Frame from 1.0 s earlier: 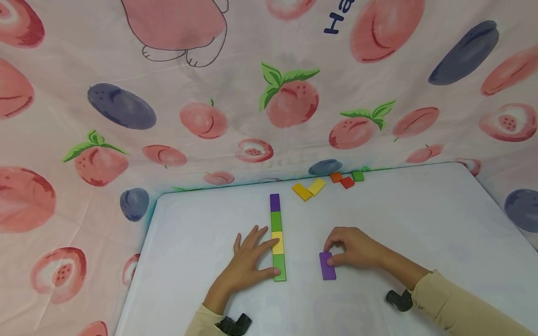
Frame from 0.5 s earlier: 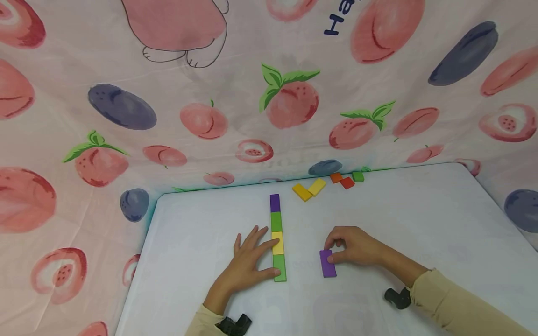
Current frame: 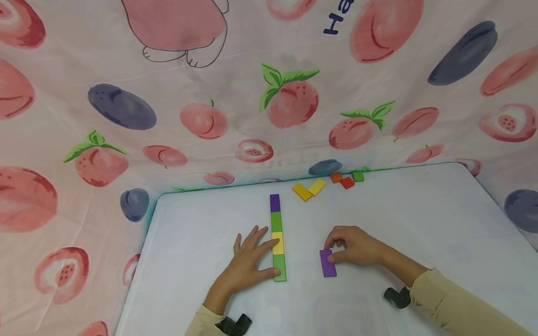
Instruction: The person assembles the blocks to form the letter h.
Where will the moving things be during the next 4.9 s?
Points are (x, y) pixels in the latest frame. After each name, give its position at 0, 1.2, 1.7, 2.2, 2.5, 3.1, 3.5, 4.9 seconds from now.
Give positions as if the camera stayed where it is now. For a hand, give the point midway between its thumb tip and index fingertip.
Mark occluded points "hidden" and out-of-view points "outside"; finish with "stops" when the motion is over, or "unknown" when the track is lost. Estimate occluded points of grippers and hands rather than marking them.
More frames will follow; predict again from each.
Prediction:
right hand: (328, 254) (328, 254) (328, 254) (328, 254) (328, 254) (328, 253) (326, 245) (322, 185)

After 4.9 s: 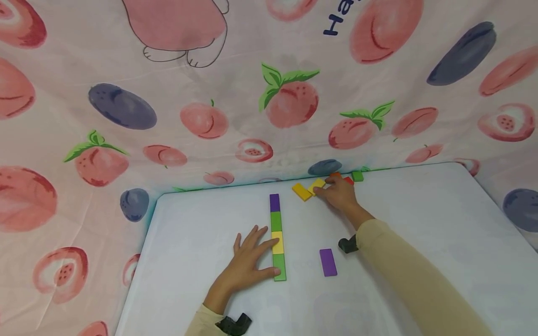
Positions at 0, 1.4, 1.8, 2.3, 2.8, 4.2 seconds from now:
pale yellow rectangular block: (317, 186) (320, 187) (324, 192) (324, 203) (324, 215) (323, 234)
right hand: (322, 185) (324, 185) (327, 189) (327, 200) (326, 211) (326, 230)

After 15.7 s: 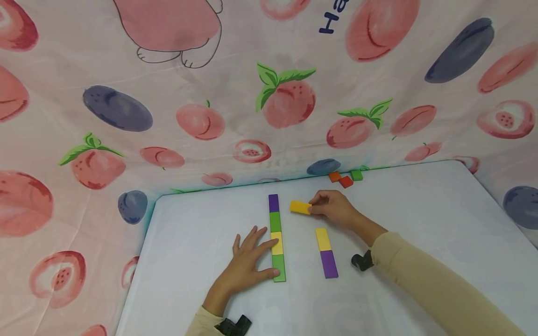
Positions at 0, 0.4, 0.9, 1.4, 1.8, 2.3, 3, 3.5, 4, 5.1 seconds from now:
golden yellow rectangular block: (301, 207) (297, 214) (291, 213) stops

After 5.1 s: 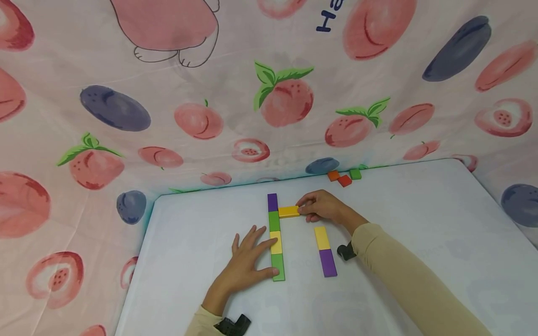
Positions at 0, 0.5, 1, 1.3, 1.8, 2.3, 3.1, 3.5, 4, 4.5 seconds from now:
right hand: (299, 209) (299, 209) (299, 209) (299, 208) (307, 200) (339, 176) (353, 174) (358, 176) (359, 180) (359, 182)

